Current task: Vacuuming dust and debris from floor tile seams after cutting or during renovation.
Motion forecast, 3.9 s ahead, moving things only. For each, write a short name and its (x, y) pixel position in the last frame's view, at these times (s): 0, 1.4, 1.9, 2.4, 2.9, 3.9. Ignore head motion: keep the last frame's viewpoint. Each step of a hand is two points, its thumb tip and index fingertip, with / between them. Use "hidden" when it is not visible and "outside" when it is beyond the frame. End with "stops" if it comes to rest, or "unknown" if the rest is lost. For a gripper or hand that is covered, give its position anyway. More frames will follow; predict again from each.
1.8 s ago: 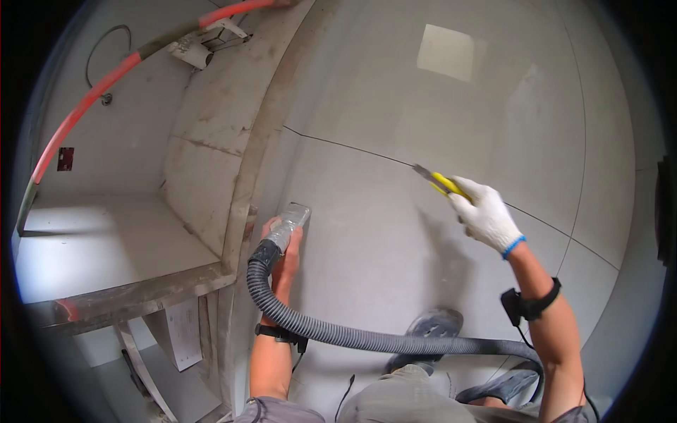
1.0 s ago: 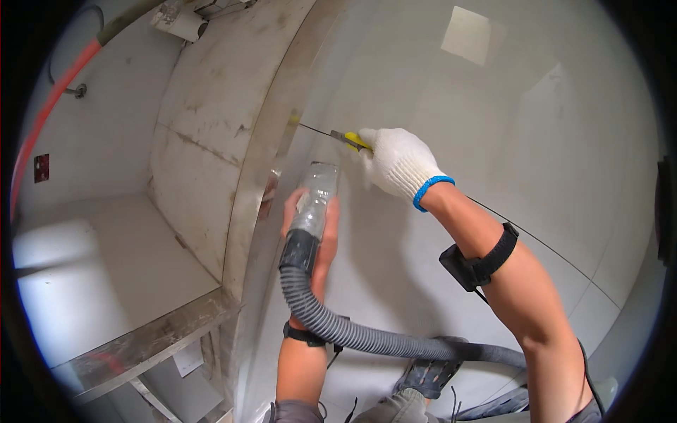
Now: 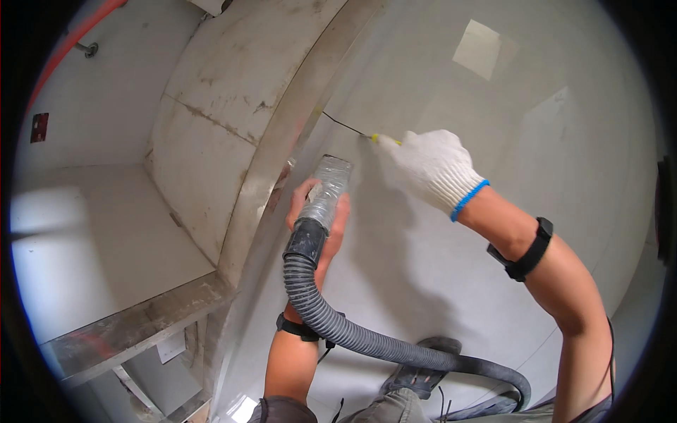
yellow utility knife: (378, 139) (504, 212) (404, 151) (531, 224) (584, 271) outside
gray vacuum hose with taped nozzle: (306, 242) (353, 215) (360, 234) (345, 181) (482, 280) (464, 386)
left hand: (342, 199)/(317, 184) (393, 200)/(371, 174) (398, 217)/(380, 191) (391, 174)/(368, 148) (502, 266)/(508, 240) (467, 388)/(488, 384)
right hand: (406, 163)/(396, 145) (511, 233)/(511, 212) (429, 166)/(420, 154) (550, 241)/(542, 226) (585, 289)/(592, 267) outside

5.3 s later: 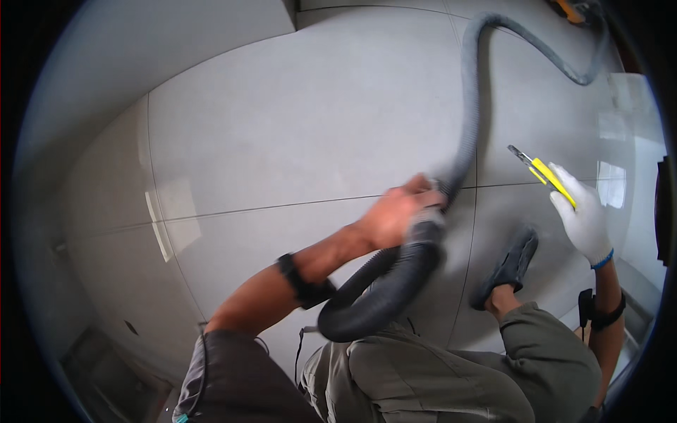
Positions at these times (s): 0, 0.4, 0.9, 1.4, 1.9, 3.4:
yellow utility knife: (544, 172) (434, 198) (291, 190) (345, 213) (342, 217) (370, 229)
gray vacuum hose with taped nozzle: (421, 249) (254, 313) (267, 310) (265, 313) (260, 315) (259, 305)
left hand: (429, 228)/(441, 203) (288, 266)/(268, 249) (296, 265)/(277, 250) (295, 264)/(276, 249) (291, 265)/(272, 250) (290, 270)/(279, 252)
right hand: (557, 194)/(554, 164) (464, 213)/(449, 185) (334, 205)/(315, 179) (384, 229)/(358, 202) (387, 241)/(355, 211) (410, 259)/(378, 229)

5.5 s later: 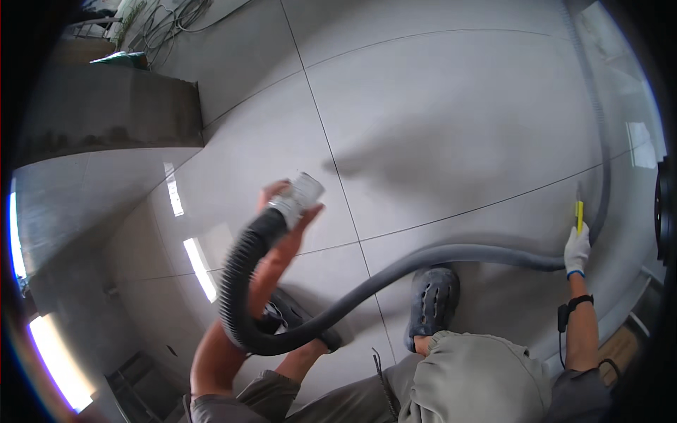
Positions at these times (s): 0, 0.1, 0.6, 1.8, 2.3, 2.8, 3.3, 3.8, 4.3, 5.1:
yellow utility knife: (580, 213) (590, 205) (508, 175) (347, 134) (355, 158) (402, 172) (447, 127) (376, 130) (383, 124) (415, 153)
gray vacuum hose with taped nozzle: (269, 226) (309, 250) (388, 266) (284, 274) (284, 275) (343, 292) (291, 41) (308, 313) (231, 133) (202, 221)
left hand: (305, 202)/(280, 181) (349, 226)/(319, 208) (398, 215)/(365, 209) (302, 228)/(281, 219) (303, 231)/(282, 220) (357, 242)/(336, 225) (321, 54)/(308, 58) (326, 260)/(307, 247) (256, 135)/(244, 141) (222, 199)/(215, 202)
right hand: (572, 225)/(578, 218) (584, 217)/(591, 212) (515, 192)/(520, 177) (374, 144)/(359, 130) (391, 172)/(369, 154) (425, 191)/(414, 166) (458, 154)/(457, 131) (399, 148)/(389, 123) (404, 141)/(395, 116) (433, 173)/(432, 147)

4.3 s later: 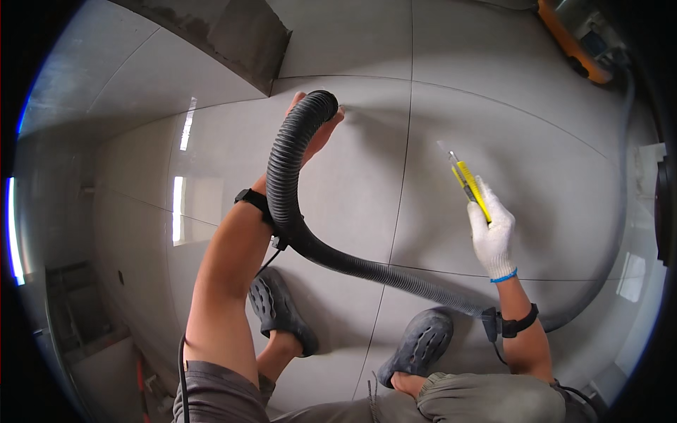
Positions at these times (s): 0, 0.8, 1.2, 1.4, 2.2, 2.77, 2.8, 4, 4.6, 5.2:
yellow utility knife: (468, 182) (475, 216) (522, 289) (543, 316) (568, 313) (563, 325) (563, 327) (615, 296) (608, 310) (616, 173)
gray vacuum hose with taped nozzle: (318, 106) (244, 176) (321, 124) (411, 69) (594, 144) (596, 117) (597, 116) (608, 209) (620, 254) (582, 88)
left hand: (341, 121)/(327, 120) (277, 164)/(266, 163) (359, 140)/(344, 136) (451, 91)/(444, 77) (597, 173)/(603, 161) (602, 138)/(603, 128) (603, 138)/(603, 128) (612, 218)/(614, 219) (621, 258)/(623, 260) (590, 113)/(598, 111)
right hand: (476, 205)/(480, 181) (481, 240)/(490, 219) (514, 307)/(528, 297) (531, 326)/(545, 322) (558, 322)/(567, 323) (554, 331)/(562, 332) (554, 332)/(562, 333) (617, 311)/(611, 306) (609, 322)/(604, 313) (616, 183)/(615, 185)

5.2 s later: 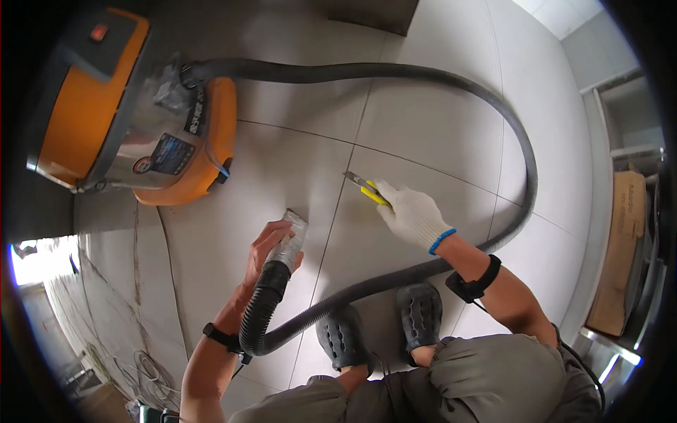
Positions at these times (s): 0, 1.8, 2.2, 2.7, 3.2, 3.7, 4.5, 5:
yellow utility knife: (369, 190) (426, 148) (491, 131) (567, 113) (578, 102) outside (578, 47) (587, 61)
gray vacuum hose with taped nozzle: (274, 278) (387, 169) (454, 147) (533, 113) (541, 98) outside (531, 130) outside
orange and steel canister vacuum cleaner: (137, 118) (137, 118) (137, 118) (132, 110) (99, 203) (108, 271) (123, 260) (123, 260)
left hand: (299, 254)/(292, 233) (343, 144)/(339, 117) (271, 95)/(272, 61) (104, 19)/(92, 19) (46, 161)/(32, 145) (53, 246)/(40, 251) (238, 150)/(223, 135) (46, 206)/(53, 220)
right hand: (384, 207)/(383, 191) (426, 161)/(392, 165) (476, 161)/(450, 141) (553, 130)/(533, 101) (557, 123)/(539, 85) (505, 7)/outside unknown

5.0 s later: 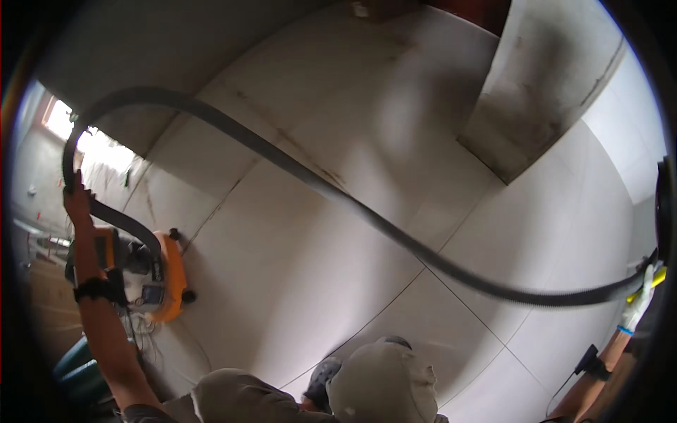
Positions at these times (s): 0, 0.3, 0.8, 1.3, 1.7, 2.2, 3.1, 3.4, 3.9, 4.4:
yellow utility knife: hidden (600, 253) (499, 233) (522, 234) (517, 220) (394, 212) (302, 145) (384, 123) (413, 199) (409, 217)
gray vacuum hose with taped nozzle: (508, 293) (580, 244) (486, 221) (507, 224) (455, 185) (383, 228) (302, 166) (290, 138) (262, 140) (259, 144)
left hand: (75, 169)/(79, 183) (55, 240)/(59, 239) (296, 233)/(290, 209) (270, 160)/(262, 135) (225, 100)/(225, 81) (125, 171)/(121, 168) (300, 164)/(301, 147) (279, 134)/(281, 125) (276, 148)/(277, 137) (281, 151)/(283, 139)
right hand: (648, 272)/(646, 260) (597, 239)/(593, 233) (488, 218)/(482, 221) (504, 222)/(501, 224) (481, 224)/(487, 222) (378, 222)/(386, 235) (291, 144)/(297, 162) (365, 130)/(378, 151) (401, 198)/(402, 217) (398, 214)/(397, 231)

